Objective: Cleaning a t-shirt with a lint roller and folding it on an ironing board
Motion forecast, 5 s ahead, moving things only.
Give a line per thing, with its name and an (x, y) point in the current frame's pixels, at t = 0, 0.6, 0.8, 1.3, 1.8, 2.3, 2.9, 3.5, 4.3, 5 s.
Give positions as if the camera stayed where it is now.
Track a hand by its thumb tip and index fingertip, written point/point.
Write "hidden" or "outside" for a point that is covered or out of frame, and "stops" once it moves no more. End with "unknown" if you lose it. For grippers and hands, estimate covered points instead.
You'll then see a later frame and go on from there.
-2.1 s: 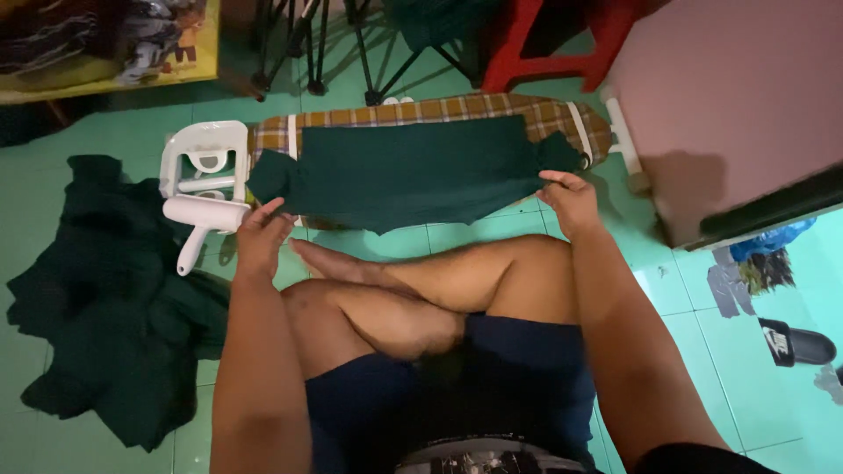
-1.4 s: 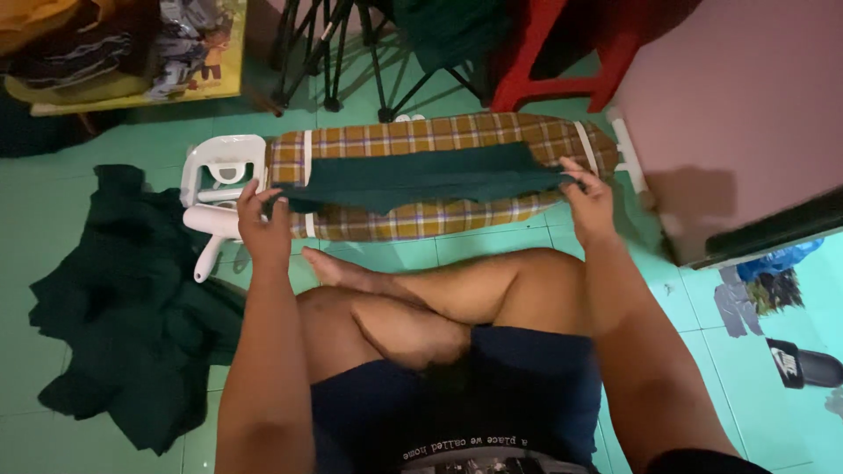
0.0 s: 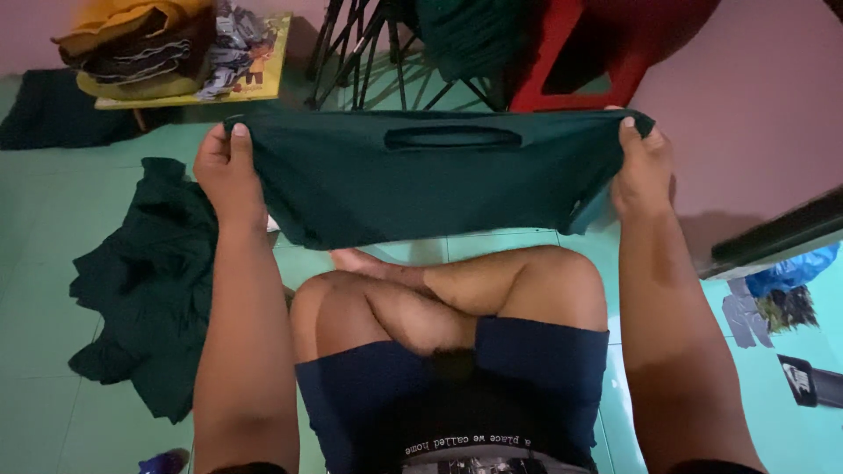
dark green t-shirt: (435, 176) (437, 179) (440, 178) (444, 185) (439, 165) (441, 205) (436, 226) (444, 187) (439, 208) (431, 119)
left hand: (240, 133)/(244, 131) (246, 139)/(239, 128) (252, 136)/(247, 131) (267, 129)/(268, 126) (237, 148)/(243, 151) (454, 119)/(454, 107) (444, 126)/(454, 78) (415, 226)/(389, 184) (377, 226)/(378, 194) (357, 95)/(370, 73)
right hand: (623, 116)/(616, 115) (628, 121)/(627, 128) (636, 121)/(629, 129) (628, 117)/(624, 133) (641, 121)/(632, 128) (462, 124)/(462, 116) (452, 140)/(452, 84) (466, 130)/(467, 124) (501, 144)/(501, 130) (495, 93)/(488, 87)

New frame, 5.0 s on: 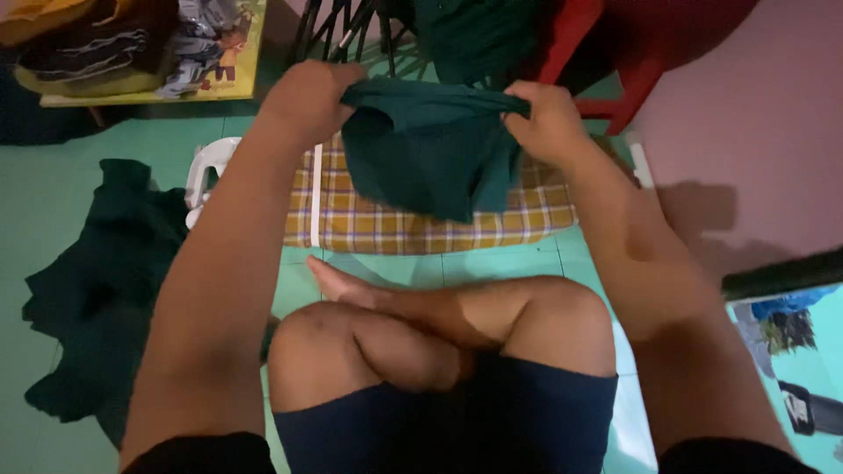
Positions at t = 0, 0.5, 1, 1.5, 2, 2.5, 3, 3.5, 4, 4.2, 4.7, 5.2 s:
dark green t-shirt: (432, 145) (432, 175) (431, 187) (438, 189) (445, 180) (435, 186) (444, 187) (445, 185) (442, 186) (434, 184) (420, 188) (416, 187)
left hand: (347, 116)/(362, 90) (378, 230)/(378, 233) (380, 243)/(382, 229) (438, 166)/(436, 161) (452, 142)/(449, 132) (448, 189)/(432, 184) (444, 184)/(433, 181) (505, 183)/(498, 164) (451, 194)/(437, 170) (441, 197)/(432, 173) (408, 226)/(407, 200) (404, 235)/(404, 204)
right hand: (507, 118)/(499, 110) (463, 228)/(461, 216) (506, 177)/(521, 169) (511, 177)/(521, 181) (511, 154)/(511, 151) (501, 177)/(511, 178) (544, 201)/(550, 198) (546, 164)/(566, 177) (535, 176)/(544, 181) (506, 165)/(516, 170) (439, 206)/(438, 181) (421, 173)/(428, 138)

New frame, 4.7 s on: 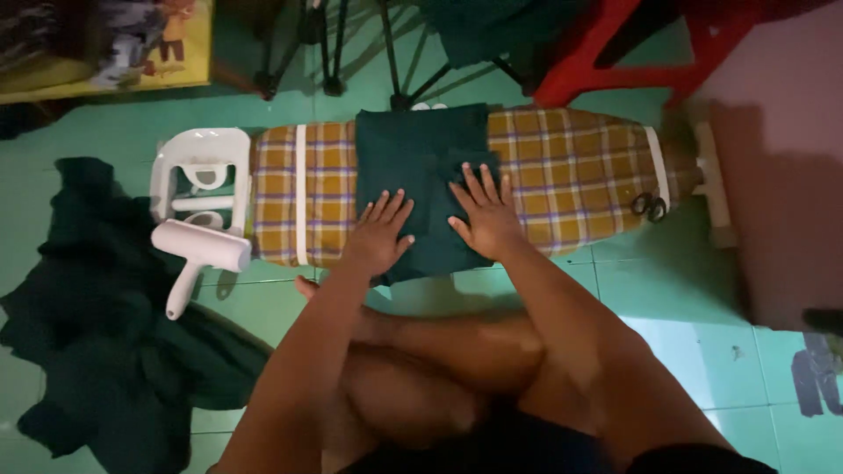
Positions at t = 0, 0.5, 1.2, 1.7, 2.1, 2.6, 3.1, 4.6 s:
left hand: (412, 237)/(411, 202) (408, 247)/(407, 207) (415, 268)/(412, 219) (434, 251)/(416, 209) (434, 233)/(410, 201) (402, 200)/(399, 190) (274, 180)/(260, 174) (380, 155)/(373, 161)
right hand: (450, 215)/(449, 182) (428, 171)/(436, 125) (476, 238)/(460, 214) (484, 242)/(464, 214) (487, 248)/(466, 216) (487, 248)/(466, 217) (489, 252)/(469, 219) (493, 158)/(506, 152)

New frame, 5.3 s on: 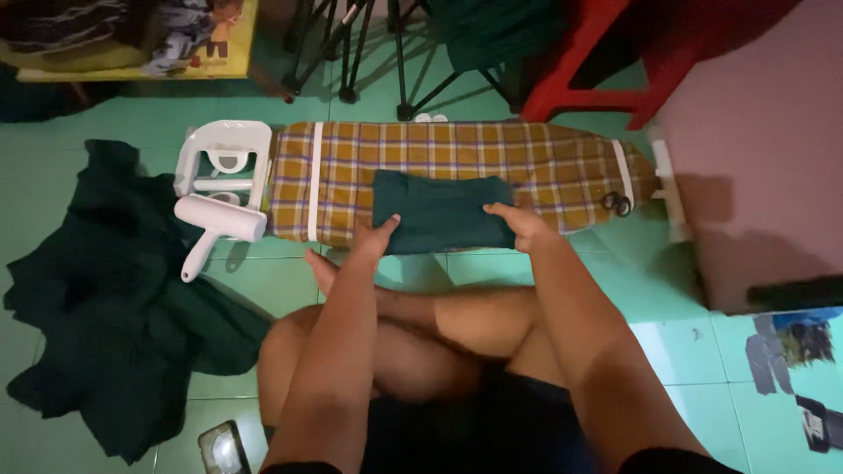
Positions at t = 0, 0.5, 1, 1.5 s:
left hand: (403, 213)/(385, 217) (405, 243)/(396, 230) (423, 264)/(396, 254) (427, 285)/(417, 266)
right hand: (477, 205)/(494, 210) (503, 219)/(509, 205) (470, 212)/(478, 203) (474, 297)/(493, 303)

